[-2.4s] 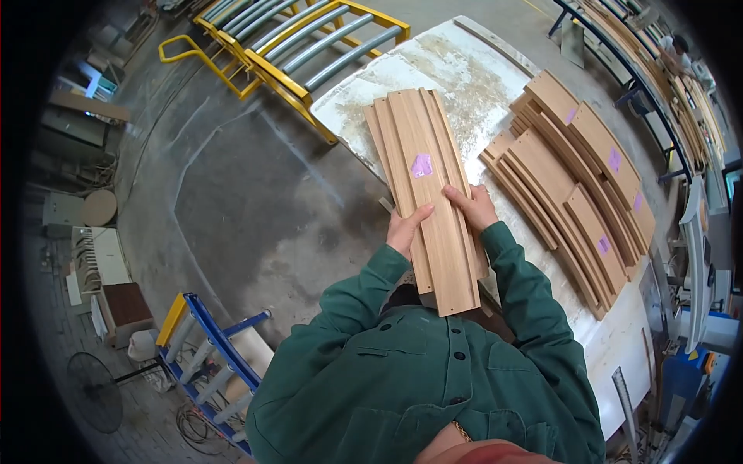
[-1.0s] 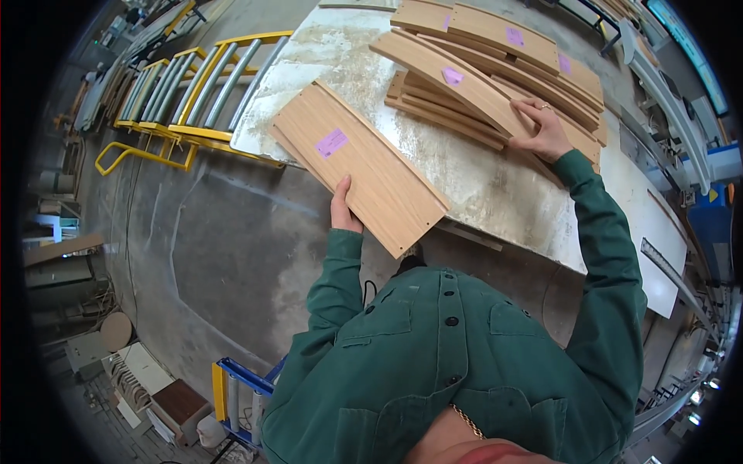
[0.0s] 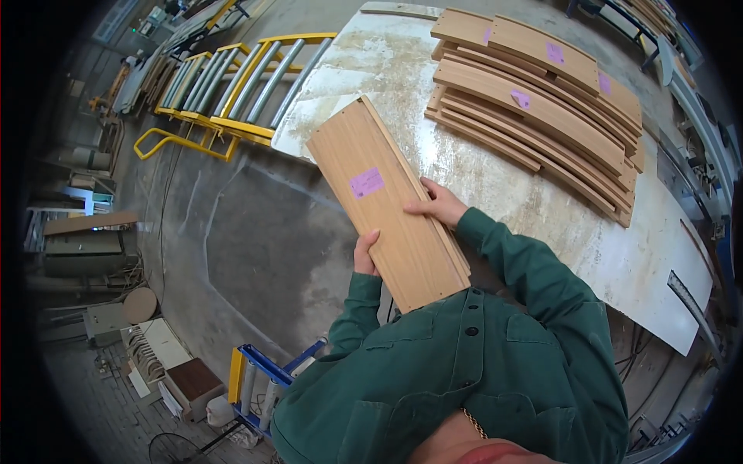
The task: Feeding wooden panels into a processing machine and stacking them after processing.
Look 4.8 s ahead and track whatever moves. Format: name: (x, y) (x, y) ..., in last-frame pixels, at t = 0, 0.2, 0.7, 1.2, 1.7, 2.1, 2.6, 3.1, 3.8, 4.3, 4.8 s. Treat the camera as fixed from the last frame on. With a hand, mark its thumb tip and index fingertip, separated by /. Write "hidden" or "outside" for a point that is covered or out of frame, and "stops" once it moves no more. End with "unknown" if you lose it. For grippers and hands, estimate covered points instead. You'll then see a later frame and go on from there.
pair of labelled wooden panels: (389, 206) (396, 186) (631, 262) (650, 298) (665, 294) (658, 289) (681, 257) (688, 207) (692, 211) (697, 222) (702, 239)
left hand: (376, 231)/(383, 219) (386, 237)/(387, 206) (624, 275)/(618, 249) (663, 293)/(653, 289) (673, 251)/(671, 236) (633, 259)/(624, 253) (658, 212)/(648, 214) (668, 174)/(658, 169) (670, 203)/(664, 193) (682, 215)/(679, 206) (673, 230)/(674, 223)
right hand: (408, 205)/(414, 181) (437, 225)/(442, 173) (639, 286)/(641, 262) (652, 315)/(644, 308) (668, 336)/(664, 336) (668, 324)/(670, 317) (695, 290)/(695, 282) (700, 248)/(699, 247) (684, 217)/(686, 228) (694, 231)/(695, 238) (702, 249)/(701, 248)

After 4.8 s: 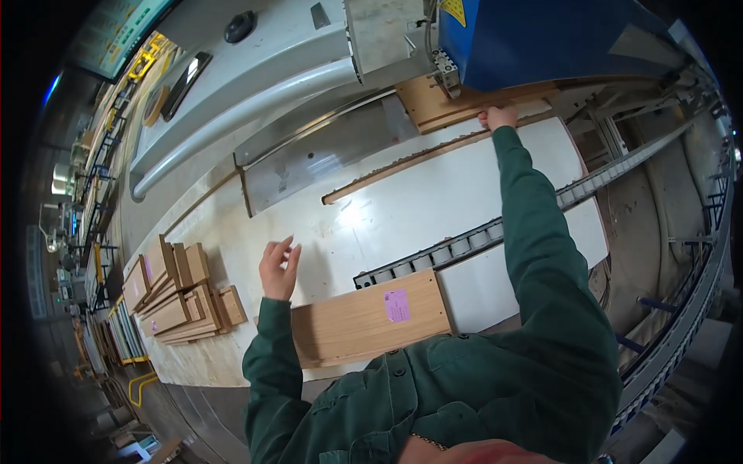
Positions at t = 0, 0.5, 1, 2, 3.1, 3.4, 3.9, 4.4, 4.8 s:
pair of labelled wooden panels: (474, 99) (508, 96) hidden hidden hidden hidden hidden hidden hidden
pair of labelled wooden panels: (362, 320) (362, 320) (352, 322) (358, 158) (375, 127) (365, 132) (366, 130) (362, 134) (385, 116)
left hand: (297, 249)/(292, 240) (261, 350)/(244, 350) (271, 345)/(268, 341) (283, 202)/(280, 204) (307, 188)/(294, 179) (303, 191)/(289, 182) (303, 189)/(289, 182) (294, 195)/(279, 184) (359, 338)/(344, 284)
right hand: (489, 107)/(492, 105) (526, 100)/(531, 101) (450, 244)/(449, 248) (440, 130)/(443, 128) (369, 148)/(408, 139) (358, 154)/(400, 145) (359, 152)/(397, 145) (349, 157)/(392, 146) (366, 140)/(377, 134)

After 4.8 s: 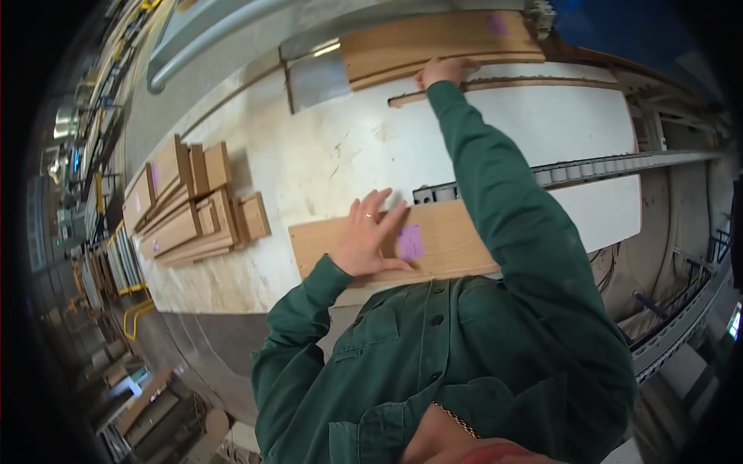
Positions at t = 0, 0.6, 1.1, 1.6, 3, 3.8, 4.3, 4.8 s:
pair of labelled wooden panels: (443, 42) (438, 46) (438, 47) (441, 49) (539, 49) (588, 62) hidden hidden
left hand: (407, 263)/(401, 199) (402, 290)/(411, 224) (399, 289)/(414, 228) unknown
right hand: (427, 59)/(437, 56) (432, 60)/(472, 66) (428, 65)/(465, 65) (437, 63)/(478, 67) (548, 55)/(546, 59) (592, 66)/(599, 67) (490, 199)/(494, 193) (504, 230)/(503, 221)

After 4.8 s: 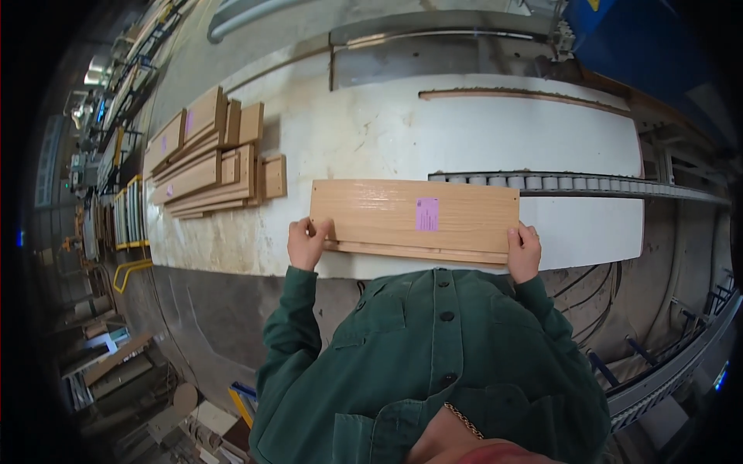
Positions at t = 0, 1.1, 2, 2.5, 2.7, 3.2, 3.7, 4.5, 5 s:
pair of labelled wooden panels: (416, 218) (456, 66) (473, 55) (464, 55) (462, 57) (468, 54) (475, 55) (477, 54) (488, 58)
left hand: (327, 223)/(314, 227) (385, 95)/(366, 88) (406, 243)/(416, 183) (390, 262)/(411, 202) stops
right hand: (513, 228)/(514, 220) (487, 95)/(512, 97) (470, 70)/(506, 77) (463, 68)/(499, 73) (455, 68)/(494, 75) (460, 68)/(502, 74) (464, 70)/(504, 74) (470, 67)/(509, 74) (478, 68)/(515, 73)

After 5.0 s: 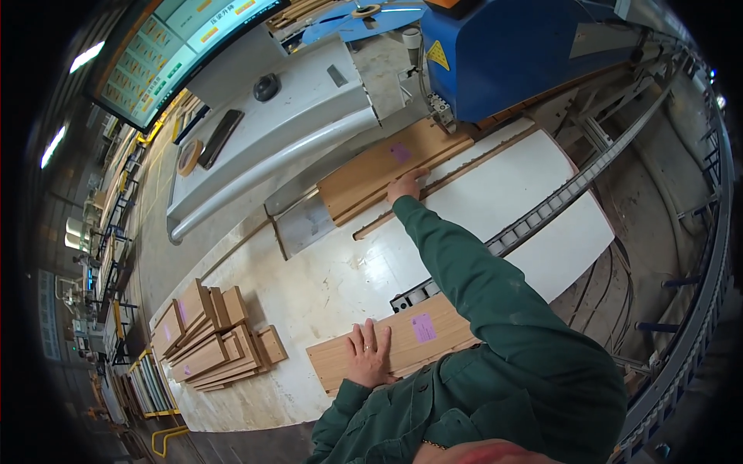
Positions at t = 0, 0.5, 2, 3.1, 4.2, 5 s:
pair of labelled wooden panels: (394, 168) (390, 169) (464, 130) hidden hidden hidden
pair of labelled wooden panels: (395, 343) (395, 343) (395, 343) (393, 346) (366, 179) (376, 177)
left hand: (395, 380)/(387, 329) (393, 383)/(384, 332) (394, 383)/(386, 332) (394, 380)/(391, 329) (337, 221)/(308, 215) (329, 233)/(313, 234)
right hand: (389, 184)/(420, 169) (392, 183)/(427, 170) (478, 132)/(476, 134) (425, 272)/(429, 273) (444, 213)/(443, 207) (378, 193)/(412, 181)

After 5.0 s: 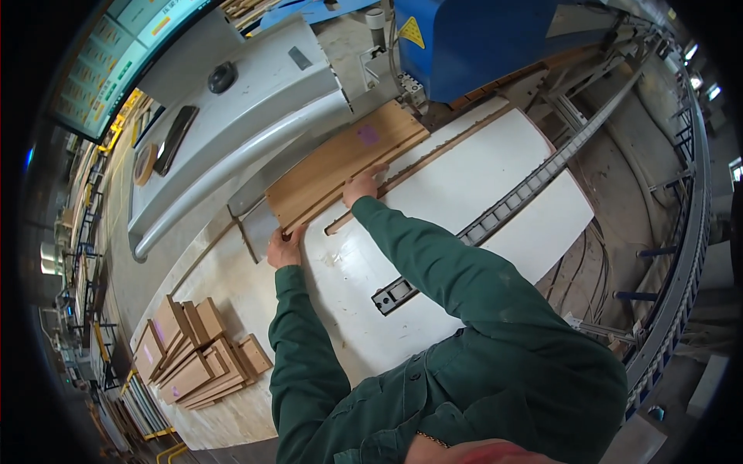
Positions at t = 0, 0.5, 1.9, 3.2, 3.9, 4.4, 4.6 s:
pair of labelled wooden panels: (346, 165) (345, 165) (347, 162) (352, 158) (364, 155) (376, 151) (388, 141)

